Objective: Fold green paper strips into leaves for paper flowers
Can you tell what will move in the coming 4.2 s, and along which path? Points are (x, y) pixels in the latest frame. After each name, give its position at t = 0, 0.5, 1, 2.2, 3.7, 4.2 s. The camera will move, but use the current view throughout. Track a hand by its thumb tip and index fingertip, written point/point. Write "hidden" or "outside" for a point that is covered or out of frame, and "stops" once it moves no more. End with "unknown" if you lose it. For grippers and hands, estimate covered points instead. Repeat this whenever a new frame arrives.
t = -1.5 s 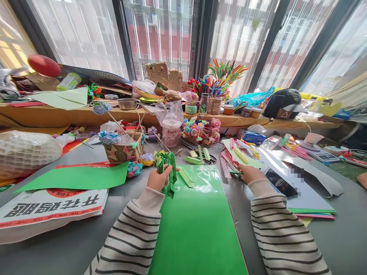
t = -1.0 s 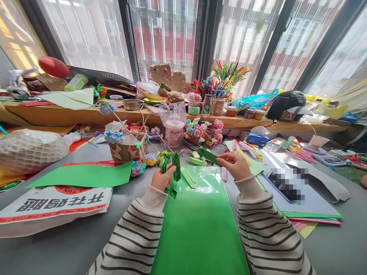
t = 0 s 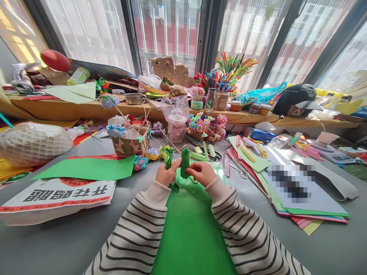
bunch of folded green paper leaves: (169, 163) (170, 163) (173, 165) (179, 168) (173, 166) (175, 167)
left hand: (183, 160)/(185, 164) (185, 163)/(185, 162) (190, 166)/(187, 166) (188, 167)/(189, 164) (189, 166)/(186, 167) (189, 166)/(180, 176)
right hand: (186, 170)/(189, 174) (188, 163)/(189, 163) (190, 160)/(193, 165) (193, 160)/(193, 164) (189, 163)/(191, 164) (191, 163)/(192, 165)

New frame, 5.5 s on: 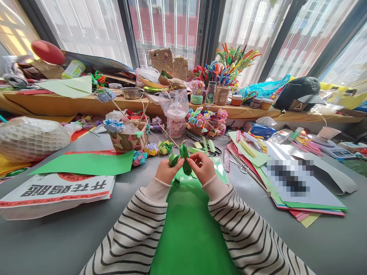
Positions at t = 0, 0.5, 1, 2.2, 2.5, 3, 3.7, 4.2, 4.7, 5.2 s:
bunch of folded green paper leaves: (173, 162) (155, 155) (158, 155) (174, 162) (174, 162) (176, 162) (181, 166) (182, 166) (185, 167) (187, 168)
folded green paper strips: (185, 160) (167, 149) (169, 152) (187, 159) (186, 159) (186, 162) (187, 160) (187, 159) (189, 157) (192, 158)
left hand: (185, 161)/(177, 171) (165, 151)/(164, 162) (168, 152)/(166, 162) (186, 160)/(179, 171) (185, 160)/(181, 170) (185, 160)/(179, 171) (186, 164)/(186, 164) (186, 164)/(187, 164) (186, 165)/(187, 160) (185, 168)/(190, 158)
right hand: (188, 160)/(190, 161) (174, 171)/(182, 173) (192, 153)/(194, 156) (189, 156)/(189, 156) (189, 156)/(189, 156) (188, 158)/(190, 160) (186, 158)/(191, 161) (187, 158)/(191, 161) (187, 157)/(192, 161) (187, 157)/(195, 162)

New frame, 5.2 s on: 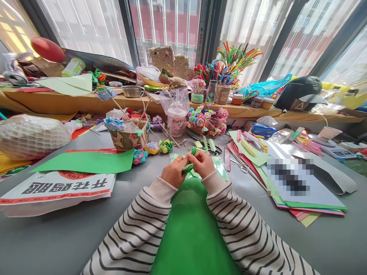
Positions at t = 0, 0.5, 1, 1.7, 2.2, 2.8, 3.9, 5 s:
bunch of folded green paper leaves: (187, 167) (186, 167) (179, 160) (178, 161) (182, 163) stops
folded green paper strips: (192, 157) (192, 157) (194, 153) (194, 155) (194, 154) (195, 154) (195, 159) (191, 169)
left hand: (186, 167)/(190, 157) (189, 167)/(191, 155) (193, 163)/(192, 171) (192, 164)/(188, 174) (194, 164)/(192, 172) (193, 165)/(192, 175) (194, 166)/(194, 176) (196, 165)/(196, 174)
right hand: (188, 156)/(196, 161) (195, 151)/(199, 157) (196, 150)/(199, 155) (197, 153)/(193, 149) (196, 151)/(195, 157) (194, 152)/(189, 150) (197, 157)/(194, 157) (188, 163)/(186, 157)

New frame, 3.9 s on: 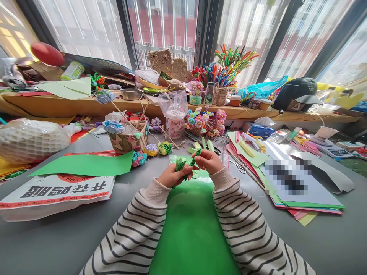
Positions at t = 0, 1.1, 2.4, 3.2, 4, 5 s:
folded green paper strips: (193, 160) (190, 170) (189, 169) (189, 165) stops
right hand: (195, 158)/(193, 158) (187, 165)/(185, 159) (185, 168)/(185, 164) (186, 166)/(186, 163) (198, 155)/(196, 156) (193, 155)/(195, 157)

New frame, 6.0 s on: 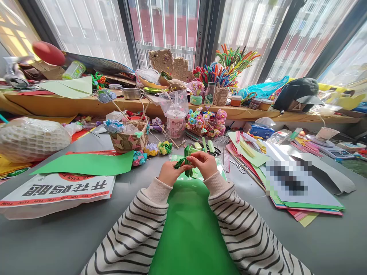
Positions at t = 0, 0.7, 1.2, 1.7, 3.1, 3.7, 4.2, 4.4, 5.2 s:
folded green paper strips: (188, 162) (190, 163) (191, 162) (192, 168) (192, 168) (192, 168) (192, 168) (192, 167) (174, 147)
left hand: (192, 168)/(188, 171) (193, 171)/(181, 179) (192, 170)/(189, 175) (194, 172)/(196, 179) (190, 165)/(196, 177) (192, 164)/(196, 175) (196, 165)/(196, 175) (197, 166)/(195, 175) (179, 147)/(180, 146)
right hand: (188, 158)/(190, 158) (186, 161)/(193, 166) (188, 160)/(191, 161) (198, 154)/(193, 148) (195, 155)/(190, 155) (194, 157)/(189, 157) (194, 158)/(189, 158) (194, 158)/(189, 159) (180, 167)/(181, 170)

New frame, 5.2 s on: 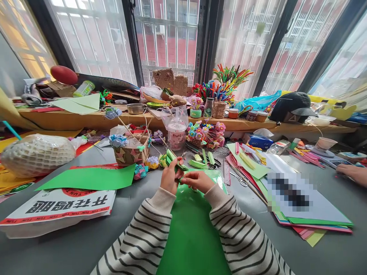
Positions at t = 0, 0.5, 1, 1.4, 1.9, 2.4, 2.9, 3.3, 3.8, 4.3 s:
bunch of folded green paper leaves: (177, 171) (175, 171) (173, 170) (171, 170) (170, 161) (172, 162) (170, 160) (169, 161) (153, 155) (179, 162)
folded green paper strips: (175, 160) (169, 162) (168, 163) (164, 163) hidden hidden hidden hidden hidden hidden
left hand: (180, 160)/(181, 159) (176, 160)/(177, 160) (173, 161)/(176, 161) (169, 162)/(171, 162) (177, 162)/(182, 162) (182, 165)/(186, 165) (178, 161)/(183, 162) (177, 162)/(181, 162) (161, 156)/(165, 156) (187, 168)/(187, 173)
right hand: (182, 180)/(182, 183) (179, 182)/(181, 183) (177, 184)/(178, 184) (176, 186)/(177, 181) (180, 185)/(177, 185) (181, 187)/(177, 185) (180, 184)/(176, 188) (179, 184)/(177, 185) (189, 172)/(183, 174) (192, 172)/(191, 170)

